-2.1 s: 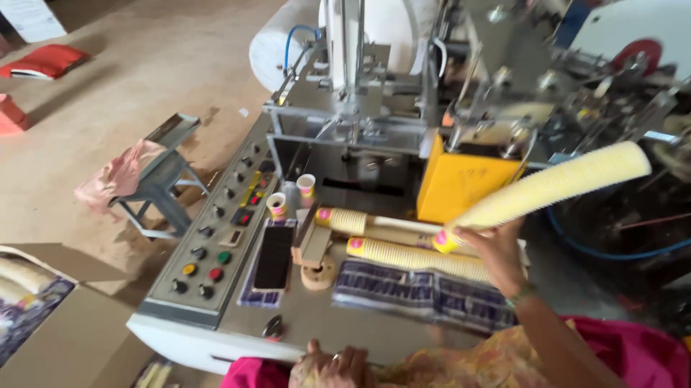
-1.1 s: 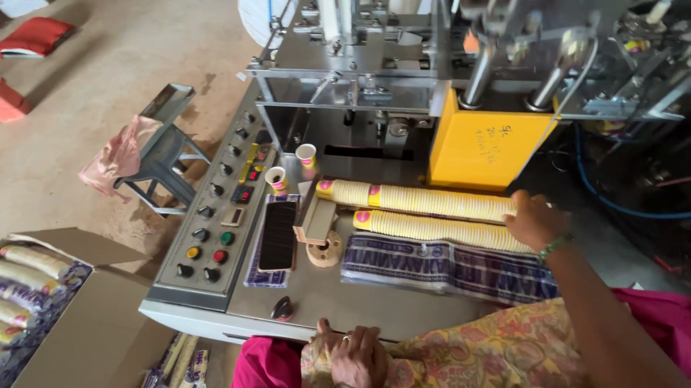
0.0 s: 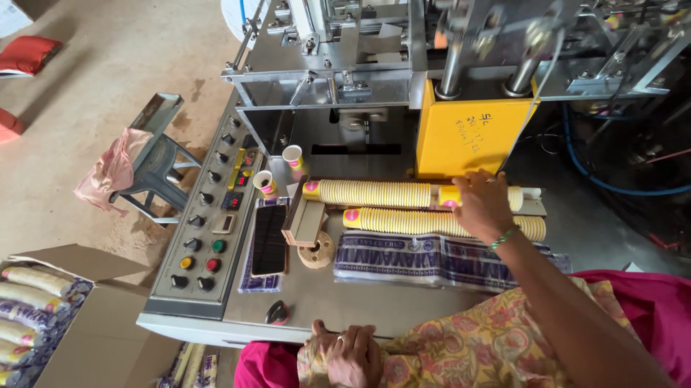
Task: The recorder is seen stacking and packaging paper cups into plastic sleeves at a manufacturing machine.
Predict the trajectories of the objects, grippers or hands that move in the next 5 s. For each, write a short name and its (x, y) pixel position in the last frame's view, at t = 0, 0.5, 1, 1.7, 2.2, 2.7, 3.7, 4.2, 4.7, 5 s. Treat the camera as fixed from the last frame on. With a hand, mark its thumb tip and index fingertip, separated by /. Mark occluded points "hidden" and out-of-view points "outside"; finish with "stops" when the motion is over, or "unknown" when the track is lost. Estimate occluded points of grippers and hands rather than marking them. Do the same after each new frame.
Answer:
short stack of yellow paper cups: (480, 197) (481, 198) (481, 198) (470, 192) (473, 193) (464, 193) (463, 193) (486, 194) (491, 198) (491, 198)
left hand: (366, 337)/(369, 331) (392, 286)/(384, 265) (390, 266)/(388, 267) (378, 330)/(375, 319) (379, 331)/(378, 327) (376, 332)/(377, 328) (377, 334)/(378, 329) (380, 332)/(380, 326) (395, 280)/(390, 255) (390, 281)/(389, 267)
right hand: (454, 204)/(456, 177) (445, 283)/(443, 258) (432, 287)/(439, 253) (447, 202)/(447, 176) (443, 200)/(453, 179) (474, 209)/(482, 172) (437, 203)/(440, 183) (463, 211)/(465, 189) (447, 261)/(449, 247) (445, 258)/(446, 241)

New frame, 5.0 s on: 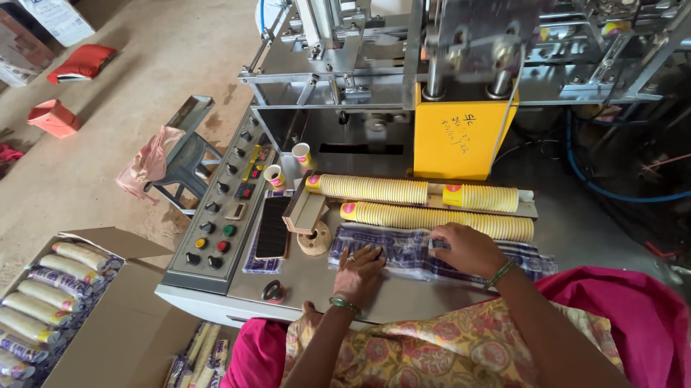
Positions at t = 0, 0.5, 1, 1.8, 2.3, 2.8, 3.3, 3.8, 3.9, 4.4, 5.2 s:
printed plastic sleeve: (412, 254) (404, 250) (402, 264) (399, 277) (391, 311) (405, 329) (397, 309) (397, 314) (396, 316) (386, 311) (371, 292)
left hand: (383, 274)/(383, 261) (381, 250)/(378, 237) (320, 300)/(321, 293) (292, 328)/(297, 322) (275, 331)/(281, 325) (364, 309)/(361, 310) (370, 285)/(355, 307) (372, 289)/(366, 309) (377, 297)/(376, 307) (382, 295)/(361, 313) (374, 250)/(372, 249)
right hand: (431, 254)/(435, 238) (432, 244)/(426, 236) (491, 228)/(491, 225) (499, 236)/(505, 234) (484, 211)/(484, 204) (386, 282)/(374, 269) (387, 266)/(392, 256) (388, 282)/(383, 278) (386, 279)/(381, 268) (385, 276)/(389, 276) (379, 291)/(390, 291)

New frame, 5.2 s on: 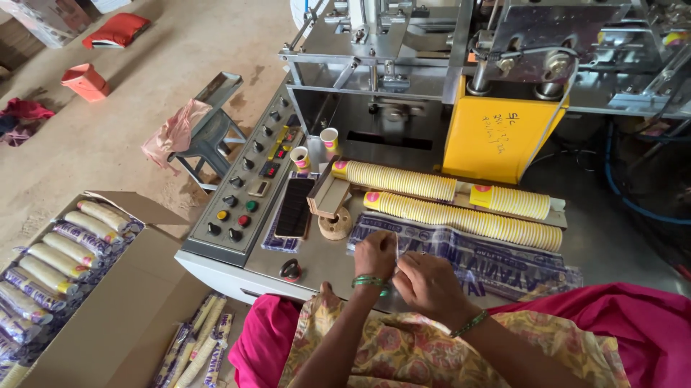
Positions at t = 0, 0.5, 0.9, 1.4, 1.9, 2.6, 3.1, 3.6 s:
stack of yellow paper cups: (394, 180) (394, 180) (394, 180) (394, 180) (394, 180) (403, 176) (400, 211) (454, 330)
printed plastic sleeve: (397, 267) (404, 253) (411, 259) (429, 281) (400, 259) (386, 246) (386, 246) (360, 296)
left hand: (393, 234)/(390, 234) (402, 265)/(359, 234) (390, 271)/(380, 225) (397, 257)/(400, 240) (387, 233)/(383, 239) (354, 187)/(351, 178) (351, 229)/(347, 234) (422, 294)/(436, 286)
right hand: (397, 273)/(408, 274) (405, 252)/(406, 239) (400, 257)/(407, 241) (410, 251)/(420, 255) (398, 274)/(409, 276) (438, 202)/(454, 181) (461, 203)/(463, 191) (447, 297)/(450, 251)

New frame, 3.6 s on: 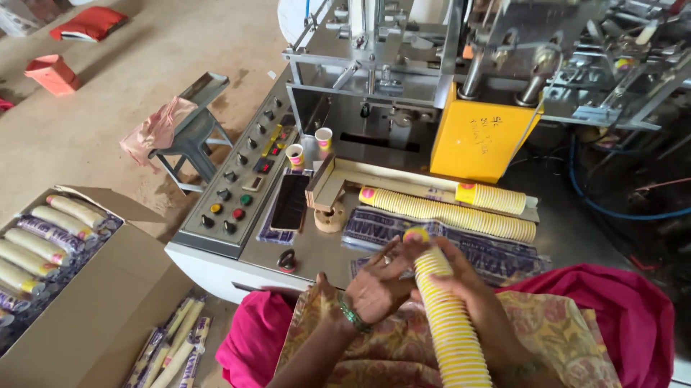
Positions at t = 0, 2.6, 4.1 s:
stack of yellow paper cups: (445, 313) (427, 312) (426, 292)
printed plastic sleeve: (373, 264) (424, 316) (423, 302)
right hand: (437, 284)/(438, 245) (480, 306)/(477, 302) (462, 344)/(443, 311)

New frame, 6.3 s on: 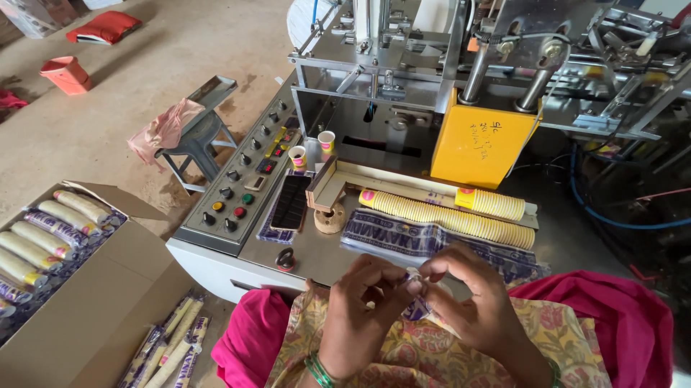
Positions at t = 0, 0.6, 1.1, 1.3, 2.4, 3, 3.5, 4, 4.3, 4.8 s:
stack of yellow paper cups: (417, 299) (418, 294) (422, 303) (421, 307) (418, 297) (309, 296) outside hidden hidden hidden
short stack of yellow paper cups: (489, 204) (489, 204) (489, 204) (489, 204) (489, 204) (489, 204) (489, 204) (487, 203) (351, 171) (351, 171)
printed plastic sleeve: (417, 294) (418, 291) (422, 299) (421, 303) (418, 297) (309, 296) outside hidden hidden hidden
left hand: (415, 286)/(408, 281) (409, 279)/(417, 281) (419, 292)/(418, 291) (408, 285)/(415, 295) (395, 265)/(388, 267) (298, 309)/(285, 279) (126, 378)/(83, 371) outside/(117, 381) (281, 265)/(271, 247) (376, 215)/(367, 204)
right hand: (422, 289)/(425, 275) (430, 291)/(431, 271) (429, 288)/(437, 276) (428, 290)/(430, 272) (448, 303)/(454, 315) (516, 255)/(519, 263) (511, 213)/(525, 207) (500, 222)/(520, 198) (503, 229)/(513, 203) (521, 236)/(527, 225)

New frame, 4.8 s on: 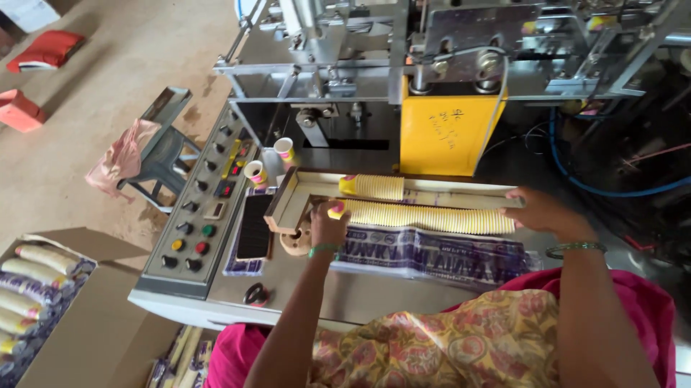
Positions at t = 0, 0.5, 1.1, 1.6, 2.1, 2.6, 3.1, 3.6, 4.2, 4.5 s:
long stack of yellow paper cups: (423, 217) (556, 185) (431, 185) (419, 185) (425, 185) (449, 191) stops
printed plastic sleeve: hidden hidden hidden hidden hidden (403, 247) (374, 240) (390, 235) (397, 245) (389, 290)
left hand: (350, 215)/(339, 203) (424, 203)/(425, 186) (359, 277)/(361, 269) (351, 291)/(355, 282) (353, 293)/(358, 286) (374, 260)/(366, 236) (352, 239)/(349, 235) (296, 284)/(297, 274) (313, 269)/(314, 268) (361, 284)/(359, 281)
right hand: (504, 212)/(509, 198) (658, 139)/(677, 129) (475, 198)/(494, 168) (414, 200)/(416, 174) (410, 195)/(413, 174) (411, 231)/(415, 217) (388, 253)/(377, 221) (480, 188)/(474, 178) (477, 189)/(481, 178) (375, 274)/(368, 267)

